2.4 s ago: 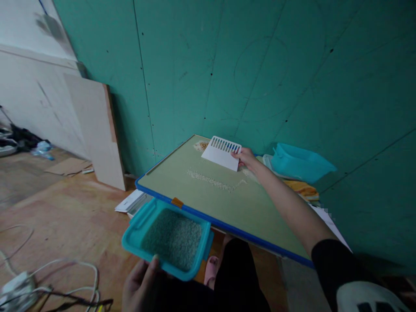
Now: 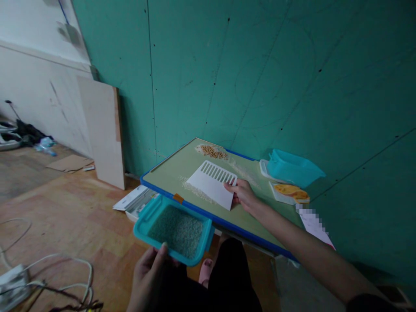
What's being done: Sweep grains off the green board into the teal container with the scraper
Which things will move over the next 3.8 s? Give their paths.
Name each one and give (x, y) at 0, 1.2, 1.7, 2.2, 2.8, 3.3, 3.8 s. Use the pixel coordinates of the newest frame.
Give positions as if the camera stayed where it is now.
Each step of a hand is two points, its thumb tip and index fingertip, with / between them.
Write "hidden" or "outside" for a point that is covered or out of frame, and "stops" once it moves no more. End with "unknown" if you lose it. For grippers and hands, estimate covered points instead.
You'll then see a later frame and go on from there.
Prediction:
white slotted scraper: (213, 184) (214, 199) (223, 188) (208, 195) (199, 168) (195, 186) (202, 182)
left hand: (168, 246)/(172, 257) (167, 246)/(171, 257) (164, 245)/(168, 253) (162, 243)/(166, 254) (159, 244)/(162, 255) stops
right hand: (223, 185)/(225, 185) (227, 197)/(229, 200) (233, 188)/(236, 190) (220, 195)/(221, 195) (207, 169)/(211, 169) (205, 185)/(209, 186) (211, 183)/(215, 183)

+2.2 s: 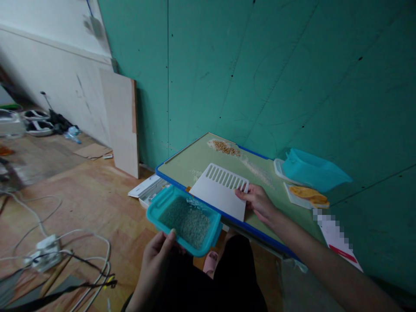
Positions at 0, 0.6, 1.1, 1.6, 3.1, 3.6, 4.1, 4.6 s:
white slotted scraper: (221, 190) (212, 163) (208, 180) (215, 176) (291, 191) (271, 172) (257, 166) (235, 164)
right hand: (234, 191)/(234, 192) (220, 164)/(224, 165) (218, 180)/(222, 181) (225, 179)/(228, 179) (301, 199)/(300, 203) (278, 177)/(278, 177) (263, 169)/(265, 169) (243, 167)/(245, 166)

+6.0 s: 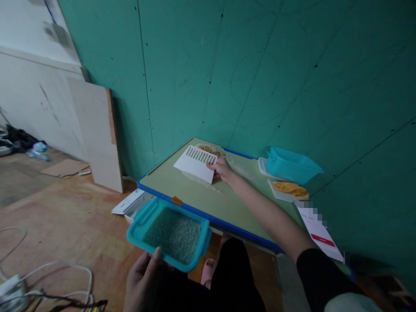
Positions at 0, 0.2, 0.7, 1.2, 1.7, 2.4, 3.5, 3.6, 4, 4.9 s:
teal container with grains: (170, 234) (169, 234) (173, 235) (180, 236) (180, 235) (180, 235) (172, 234) (171, 234) (170, 233) (168, 233)
white slotted scraper: (196, 164) (216, 159) (263, 184) (236, 189) (216, 196) (232, 180) (204, 193) (204, 193) (224, 175) (196, 182)
left hand: (164, 250)/(164, 261) (164, 251)/(164, 259) (165, 251)/(164, 249) (173, 251)/(175, 260) (171, 249)/(177, 260) (171, 250)/(176, 260) (161, 248)/(166, 261) (161, 248)/(167, 260) (160, 247)/(164, 260) (158, 247)/(163, 259)
right hand: (206, 164)/(207, 163) (226, 163)/(227, 162) (274, 187)/(274, 185) (245, 192)/(248, 193) (228, 197)/(231, 198) (242, 184)/(244, 184) (215, 192)/(218, 193) (215, 194)/(218, 194) (231, 178)/(235, 178) (207, 181)/(210, 180)

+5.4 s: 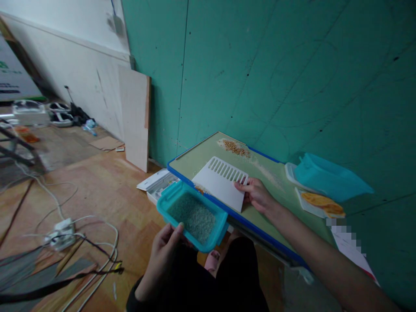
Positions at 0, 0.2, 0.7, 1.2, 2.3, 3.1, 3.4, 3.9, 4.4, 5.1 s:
teal container with grains: (192, 215) (192, 216) (190, 214) (189, 214) (189, 213) (191, 218) (201, 221) hidden hidden (214, 225)
white slotted scraper: (222, 183) (224, 178) (226, 159) (212, 173) (209, 169) (304, 201) (320, 218) (300, 194) (275, 171) (256, 158)
left hand: (183, 226)/(185, 238) (183, 225)/(186, 236) (181, 224)/(183, 235) (180, 224)/(182, 236) (179, 223)/(182, 235) (185, 230)/(182, 236) (198, 236)/(194, 234) unknown
right hand: (232, 185)/(235, 185) (237, 179)/(239, 179) (234, 162)/(236, 161) (223, 173)/(226, 173) (218, 171)/(222, 172) (312, 213)/(312, 215) (331, 228)/(330, 236) (309, 205)/(307, 208) (282, 177)/(282, 177) (263, 162)/(264, 162)

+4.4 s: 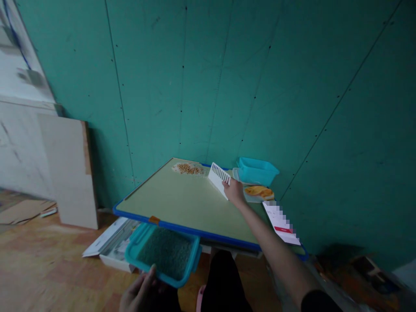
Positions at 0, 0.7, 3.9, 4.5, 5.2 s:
white slotted scraper: (220, 179) (205, 173) (180, 181) (189, 188) (224, 198)
right hand: (224, 183)/(226, 183) (210, 175)/(212, 174) (190, 186)/(192, 188) (200, 191)/(201, 192) (233, 199)/(234, 197)

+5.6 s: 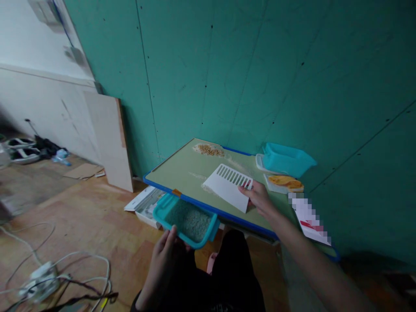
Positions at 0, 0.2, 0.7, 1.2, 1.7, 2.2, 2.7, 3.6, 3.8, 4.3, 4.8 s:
teal container with grains: (187, 220) (186, 219) (187, 219) (186, 218) (183, 218) (180, 218) stops
white slotted scraper: (229, 186) (223, 187) (211, 189) (223, 175) (229, 180) (205, 182) (202, 186) (201, 174) (198, 180) (198, 185) (194, 175)
left hand: (179, 228)/(182, 240) (180, 227)/(182, 240) (179, 226)/(183, 239) (179, 226)/(183, 239) (176, 225)/(180, 238) (172, 225)/(177, 239) stops
right hand: (238, 187)/(240, 185) (233, 187)/(235, 186) (222, 189)/(223, 185) (233, 177)/(235, 175) (238, 180)/(240, 178) (215, 181)/(217, 180) (214, 183)/(216, 181) (209, 174)/(212, 172) (208, 179)/(211, 177) (208, 184)/(211, 182) (203, 174)/(207, 173)

